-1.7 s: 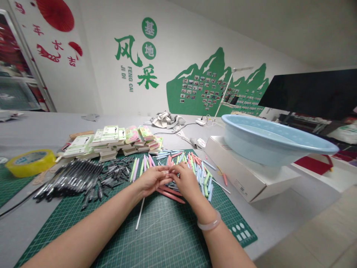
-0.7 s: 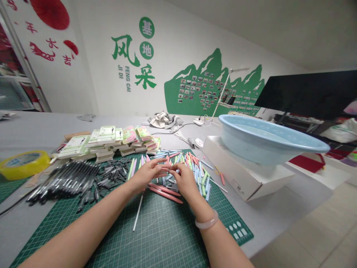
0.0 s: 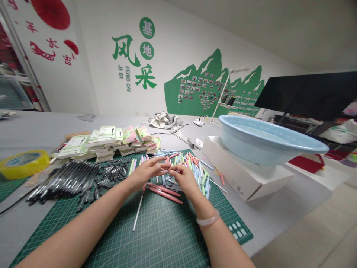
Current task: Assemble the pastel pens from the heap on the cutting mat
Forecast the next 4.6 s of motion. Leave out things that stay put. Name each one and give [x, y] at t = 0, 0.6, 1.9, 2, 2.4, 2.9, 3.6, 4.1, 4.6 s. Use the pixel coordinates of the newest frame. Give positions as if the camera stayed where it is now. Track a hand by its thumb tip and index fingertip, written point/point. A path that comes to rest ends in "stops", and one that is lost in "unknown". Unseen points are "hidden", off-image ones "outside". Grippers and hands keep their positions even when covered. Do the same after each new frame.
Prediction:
pink pen barrel: [167, 170] [168, 171] [175, 188] [178, 186] hidden hidden hidden hidden hidden
small pink pen tip: hidden hidden [161, 171] [158, 160] [155, 156] hidden hidden hidden hidden
left hand: [164, 165]/[168, 159] [165, 166]/[170, 159] [163, 164]/[163, 165] [157, 158]/[156, 159] [156, 156]/[156, 157] [165, 163]/[169, 162] [160, 170]/[163, 170] [171, 174]/[176, 175] [176, 176]/[181, 177]
right hand: [170, 172]/[169, 173] [169, 172]/[168, 174] [167, 174]/[166, 174] [167, 175]/[168, 175] [176, 173]/[175, 173] [177, 176]/[176, 175] [178, 175]/[175, 173] [192, 169]/[187, 168] [188, 176]/[183, 176]

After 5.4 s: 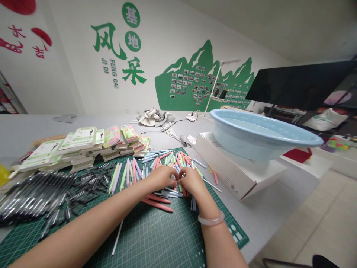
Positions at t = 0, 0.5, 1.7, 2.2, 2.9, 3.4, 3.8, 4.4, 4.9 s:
small pink pen tip: hidden hidden hidden [156, 163] [158, 168] [159, 170] stops
left hand: [174, 183]/[178, 179] [178, 185]/[177, 181] [172, 174]/[172, 170] [154, 166]/[154, 160] [158, 168]/[155, 165] [158, 168]/[162, 167] [157, 167]/[163, 166] [156, 170]/[158, 167] [156, 170]/[157, 168]
right hand: [181, 182]/[179, 178] [183, 184]/[180, 179] [174, 176]/[173, 177] [159, 179]/[159, 177] [155, 180]/[156, 177] [159, 176]/[157, 174] [160, 175]/[158, 174] [158, 177]/[159, 177] [158, 177]/[160, 177]

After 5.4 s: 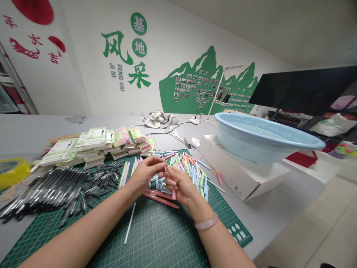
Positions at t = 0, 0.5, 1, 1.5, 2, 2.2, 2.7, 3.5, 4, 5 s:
white pen refill: [131, 223] [131, 223] [131, 223] [119, 226] [145, 177] [152, 163] [154, 164] [156, 164] [151, 163] [151, 161]
pink pen barrel: [172, 188] [175, 184] [173, 189] [172, 193] [170, 196] [170, 196] [170, 196] [170, 197] [170, 197] [175, 179]
small pink pen tip: [165, 166] [168, 168] [164, 171] [161, 172] [158, 175] [158, 176] [159, 175] [158, 176] [158, 176] hidden
left hand: [165, 165]/[164, 162] [163, 163]/[163, 161] [149, 179]/[147, 179] [131, 203]/[129, 207] [147, 171]/[145, 176] [149, 155]/[147, 156] [151, 155]/[149, 155] [159, 170]/[158, 170] [157, 170]/[156, 169] [156, 167]/[156, 165]
right hand: [169, 169]/[166, 169] [172, 168]/[170, 167] [166, 173]/[166, 171] [163, 176]/[163, 174] [161, 179]/[160, 177] [160, 179]/[160, 176] [160, 179]/[160, 177] [159, 180]/[158, 178] [160, 180]/[161, 179] [179, 163]/[178, 162]

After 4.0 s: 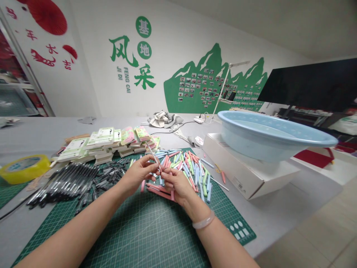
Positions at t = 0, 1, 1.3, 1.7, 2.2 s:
pink pen barrel: [172, 191] [178, 175] [173, 166] [172, 166] [173, 169]
left hand: [160, 165]/[160, 165] [159, 162]/[159, 161] [156, 163]/[155, 159] [152, 161]/[151, 157] [154, 161]/[152, 158]
right hand: [163, 175]/[164, 174] [182, 160]/[180, 159] [180, 159]/[181, 159] [178, 161]/[180, 163] [179, 161]/[179, 163]

